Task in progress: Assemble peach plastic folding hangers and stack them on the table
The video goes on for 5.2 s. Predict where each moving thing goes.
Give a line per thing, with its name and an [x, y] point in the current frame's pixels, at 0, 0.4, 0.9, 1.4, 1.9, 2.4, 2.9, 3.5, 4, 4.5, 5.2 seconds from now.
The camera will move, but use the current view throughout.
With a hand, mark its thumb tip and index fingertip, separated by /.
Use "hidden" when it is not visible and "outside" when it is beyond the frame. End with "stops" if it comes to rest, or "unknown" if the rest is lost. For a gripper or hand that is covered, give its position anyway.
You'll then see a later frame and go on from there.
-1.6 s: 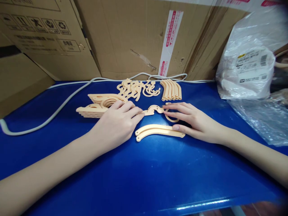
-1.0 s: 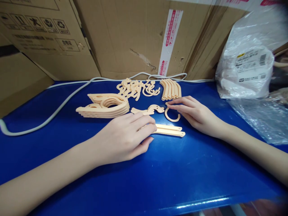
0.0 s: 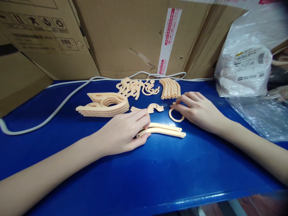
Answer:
peach plastic hanger hook: [170, 113] [174, 108] [187, 93] [187, 95] [183, 99] [163, 98] [166, 97] [170, 94] [172, 92] [167, 96] [167, 97]
peach curved hanger arm: [161, 131] [163, 135] [170, 128] [144, 130] [115, 124] [124, 128] [132, 118] [136, 122] [138, 119] [142, 121] [138, 121]
peach curved hanger arm: [159, 125] [159, 125] [159, 125] [159, 125] [159, 125] [166, 134] [169, 134] stops
left hand: [149, 132]/[145, 132] [150, 133]/[144, 134] [152, 126]/[148, 125] [140, 99]/[143, 110] [148, 133]/[134, 130] [148, 129]/[142, 126] [150, 121]/[153, 114] [149, 124]/[156, 120] [150, 121]/[152, 116] [153, 124]/[154, 119] [149, 124]/[153, 120]
right hand: [177, 109]/[171, 109] [178, 107]/[176, 109] [181, 104]/[180, 110] [182, 109]/[188, 113] [175, 115]/[180, 117] [162, 105]/[163, 115] [166, 105]/[166, 112] [165, 106]/[164, 106] [169, 102]/[167, 98] [166, 105]/[160, 97] [165, 109]/[164, 101]

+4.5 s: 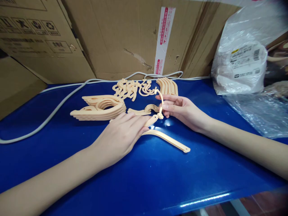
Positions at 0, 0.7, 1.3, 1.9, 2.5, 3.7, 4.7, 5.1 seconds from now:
peach plastic hanger hook: [162, 98] [162, 99] [164, 100] [163, 101] [163, 100] [148, 99] [145, 99] [147, 104]
peach curved hanger arm: [137, 124] [133, 125] [132, 124] [130, 128] [129, 128] [124, 139] [120, 137] [122, 139]
peach curved hanger arm: [166, 137] [166, 137] [166, 137] [166, 137] [166, 137] [167, 127] stops
left hand: [148, 127]/[150, 122] [145, 127]/[149, 123] [144, 127]/[148, 122] [148, 132]/[151, 123] [142, 131]/[151, 121] [147, 124]/[149, 121] [142, 117]/[142, 116] [145, 119]/[146, 121]
right hand: [161, 107]/[156, 99] [161, 111]/[159, 103] [159, 111]/[160, 101] [160, 111]/[153, 96] [160, 112]/[153, 98] [157, 127]/[157, 128] [155, 130]/[160, 131] [154, 130]/[158, 128]

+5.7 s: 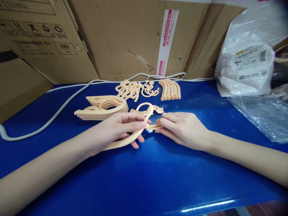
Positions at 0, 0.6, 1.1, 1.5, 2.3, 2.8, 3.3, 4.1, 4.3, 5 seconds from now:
peach plastic hanger hook: [151, 107] [150, 107] [150, 106] [153, 106] [153, 106] [155, 108] [162, 110] [167, 116] [163, 114] [160, 110]
peach curved hanger arm: [125, 142] [124, 143] [125, 143] [127, 142] [127, 142] [128, 142] [118, 141] [122, 138] stops
peach curved hanger arm: [168, 127] [168, 129] [168, 130] [169, 130] [170, 129] [170, 129] [175, 124] [172, 121] [168, 118] [166, 111]
left hand: [149, 126]/[150, 126] [149, 126]/[147, 128] [150, 126]/[147, 127] [153, 127]/[149, 128] [153, 128]/[149, 127] [153, 129]/[147, 133] [147, 132]/[143, 140] [150, 142]/[143, 146] [150, 143]/[144, 144] [151, 140]/[149, 137]
right hand: [156, 131]/[162, 129] [156, 135]/[162, 132] [156, 135]/[163, 133] [157, 135]/[166, 135] [156, 135]/[166, 134] [157, 135]/[166, 134] [157, 138]/[166, 132] [155, 141]/[159, 111] [155, 140]/[158, 112] [155, 135]/[155, 120]

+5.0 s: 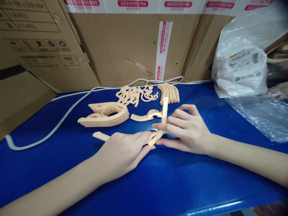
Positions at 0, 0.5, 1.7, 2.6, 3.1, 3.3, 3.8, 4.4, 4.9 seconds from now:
peach plastic hanger hook: [159, 115] [165, 100] [172, 108] [171, 111] [166, 109] [168, 109] [173, 110] [170, 111] [170, 114]
peach curved hanger arm: [124, 143] [160, 140] [176, 125] [175, 125] [174, 124] [174, 126] [176, 129] [174, 134] [173, 136]
peach curved hanger arm: [164, 117] [167, 98] [173, 106] [172, 110] [168, 106] [172, 104] [177, 106] [175, 104] [175, 107]
peach notched hanger extension: [149, 113] [149, 113] [151, 112] [146, 119] [146, 119] [143, 122] [146, 122] [148, 133] [150, 137]
peach notched hanger extension: [148, 118] [148, 118] [150, 116] [145, 121] [147, 118] [147, 117] [144, 120] [141, 124] [141, 124]
left hand: [152, 144]/[150, 142] [156, 147]/[158, 140] [153, 132]/[154, 116] [136, 130]/[146, 123] [136, 126]/[143, 119] [136, 125]/[144, 115] [148, 128]/[144, 124] [149, 135]/[150, 136] [150, 139]/[147, 146]
right hand: [156, 140]/[155, 126] [171, 111]/[171, 110] [179, 109]/[177, 108] [176, 112]/[172, 111] [167, 127]/[169, 127] [168, 130]/[170, 129] [171, 133]/[170, 130] [166, 138]/[158, 130] [166, 139]/[160, 131]

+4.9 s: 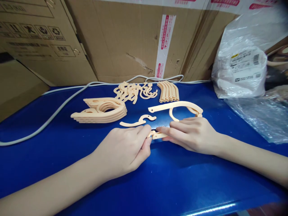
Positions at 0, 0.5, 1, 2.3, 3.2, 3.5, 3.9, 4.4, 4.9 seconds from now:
peach plastic hanger hook: [171, 110] [168, 110] [167, 112] [168, 112] [167, 114] [168, 113] [168, 113] [165, 117] [167, 118]
peach curved hanger arm: [176, 104] [174, 104] [172, 107] [174, 106] [173, 109] [173, 107] [173, 108] [169, 113] [172, 113]
peach notched hanger extension: [148, 135] [147, 136] [146, 138] [145, 137] [146, 137] [145, 137] [146, 138] [147, 141] [148, 140]
left hand: [148, 137]/[145, 144] [152, 135]/[141, 140] [151, 136]/[139, 139] [152, 138]/[143, 136] [155, 139]/[141, 138] [152, 138]/[142, 139] [151, 137]/[142, 140] [150, 139]/[138, 142] [151, 139]/[141, 140]
right hand: [166, 137]/[159, 129] [163, 138]/[164, 133] [163, 138]/[166, 137] [163, 139]/[163, 134] [165, 141]/[162, 137] [165, 139]/[163, 136] [164, 140]/[161, 136] [163, 143]/[160, 140] [164, 143]/[162, 142]

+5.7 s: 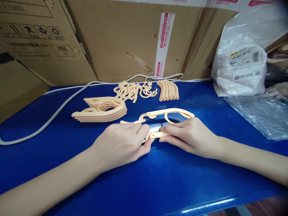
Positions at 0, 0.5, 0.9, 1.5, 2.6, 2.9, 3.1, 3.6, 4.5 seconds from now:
peach plastic hanger hook: [166, 115] [166, 114] [166, 113] [165, 111] [162, 112] [159, 112] [159, 113] [162, 110] [162, 107]
peach curved hanger arm: [171, 134] [171, 134] [171, 134] [171, 133] [166, 128] [163, 124] [164, 126] [169, 138] [167, 141]
peach curved hanger arm: [171, 110] [171, 110] [170, 109] [170, 106] [165, 108] [161, 108] [161, 108] [165, 107] [168, 104]
peach notched hanger extension: [145, 139] [146, 140] [146, 140] [147, 139] [140, 134] [138, 131] [139, 132] [145, 146] [144, 140]
left hand: [150, 135]/[139, 140] [151, 134]/[139, 141] [151, 136]/[139, 142] [152, 136]/[141, 143] [146, 131]/[135, 136] [144, 127]/[134, 132] [144, 128]/[134, 133] [146, 144]/[139, 146] [145, 142]/[153, 144]
right hand: [163, 138]/[163, 138] [163, 138]/[164, 139] [163, 139]/[163, 137] [165, 138]/[160, 132] [176, 115]/[174, 117] [175, 115]/[171, 115] [174, 117]/[167, 115] stops

